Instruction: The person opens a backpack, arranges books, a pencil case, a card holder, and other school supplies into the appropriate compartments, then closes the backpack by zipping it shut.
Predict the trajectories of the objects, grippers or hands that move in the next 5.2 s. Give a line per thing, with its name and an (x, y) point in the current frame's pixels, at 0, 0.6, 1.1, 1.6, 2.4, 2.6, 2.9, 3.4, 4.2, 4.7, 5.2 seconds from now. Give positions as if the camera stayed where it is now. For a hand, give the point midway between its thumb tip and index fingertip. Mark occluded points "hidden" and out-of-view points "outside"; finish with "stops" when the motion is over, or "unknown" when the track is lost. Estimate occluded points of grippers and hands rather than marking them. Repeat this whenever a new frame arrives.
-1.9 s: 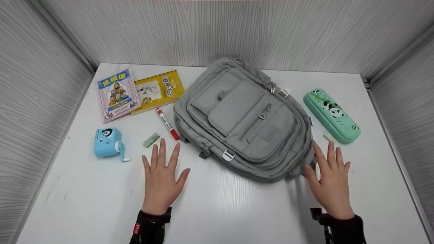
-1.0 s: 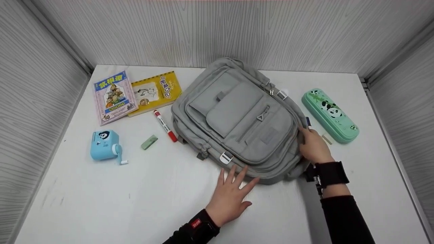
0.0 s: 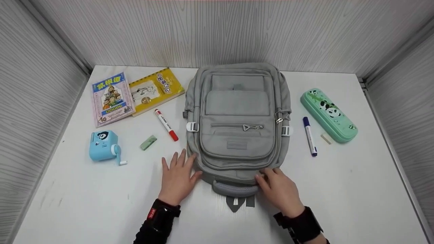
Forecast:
left hand: (195, 160) (228, 172) (228, 171) (228, 171) (228, 172) (228, 172) (238, 184) (238, 188) (185, 164) (178, 150) (178, 153)
right hand: (257, 170) (284, 132) (286, 140) (286, 160) (235, 190) (244, 188) (261, 174) (249, 179) (251, 182) (244, 179) (219, 182)

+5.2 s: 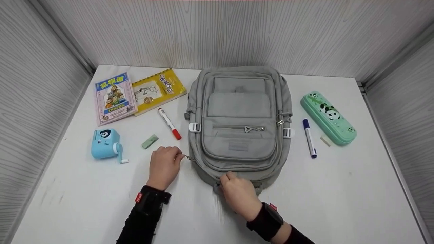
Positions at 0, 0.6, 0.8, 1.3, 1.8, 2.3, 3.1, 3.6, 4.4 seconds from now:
left hand: (180, 153) (180, 128) (177, 118) (188, 139) (225, 183) (222, 172) (222, 149) (212, 142) (130, 119)
right hand: (220, 182) (232, 193) (231, 195) (258, 187) (263, 185) (266, 169) (278, 155) (275, 154) (274, 153)

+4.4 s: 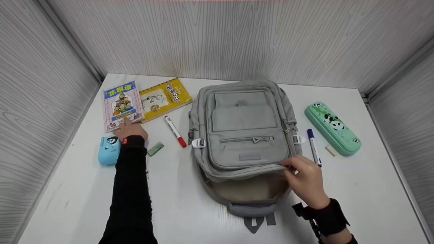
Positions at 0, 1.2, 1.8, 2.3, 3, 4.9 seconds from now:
pink book: (123, 105) (137, 113) (144, 139) (167, 186) (241, 165) hidden
left hand: (136, 126) (149, 101) (109, 129) (134, 167) (214, 165) unknown
right hand: (280, 163) (282, 162) (284, 144) (283, 138) (291, 137) (287, 141)

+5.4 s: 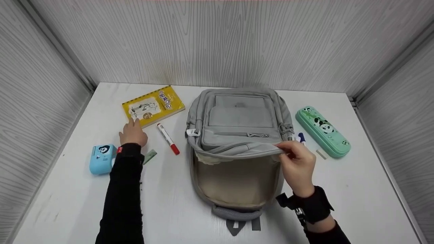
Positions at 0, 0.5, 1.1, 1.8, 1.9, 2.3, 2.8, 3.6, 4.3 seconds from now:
yellow book: (153, 106) (153, 107) (153, 112) (159, 119) (158, 119) (158, 119) (156, 119) (137, 124) hidden
left hand: (138, 123) (144, 132) (162, 135) (150, 129) (144, 131) (141, 135) (142, 134) (115, 128) unknown
right hand: (278, 146) (277, 145) (277, 146) (278, 147) (278, 147) (278, 147) (278, 147) (276, 143) (276, 134)

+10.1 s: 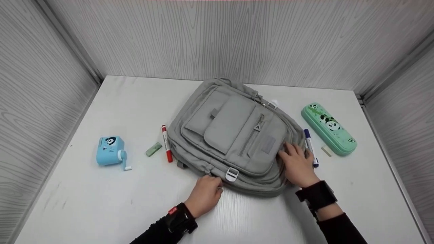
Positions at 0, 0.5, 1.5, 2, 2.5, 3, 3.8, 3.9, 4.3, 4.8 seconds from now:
left hand: (219, 186) (237, 192) (221, 177) (225, 177) (224, 175) (216, 171) (257, 183) (263, 183) (263, 185) (253, 195)
right hand: (280, 154) (281, 138) (235, 193) (238, 188) (251, 187) (292, 188) (287, 183) (285, 184) (287, 182) (297, 173)

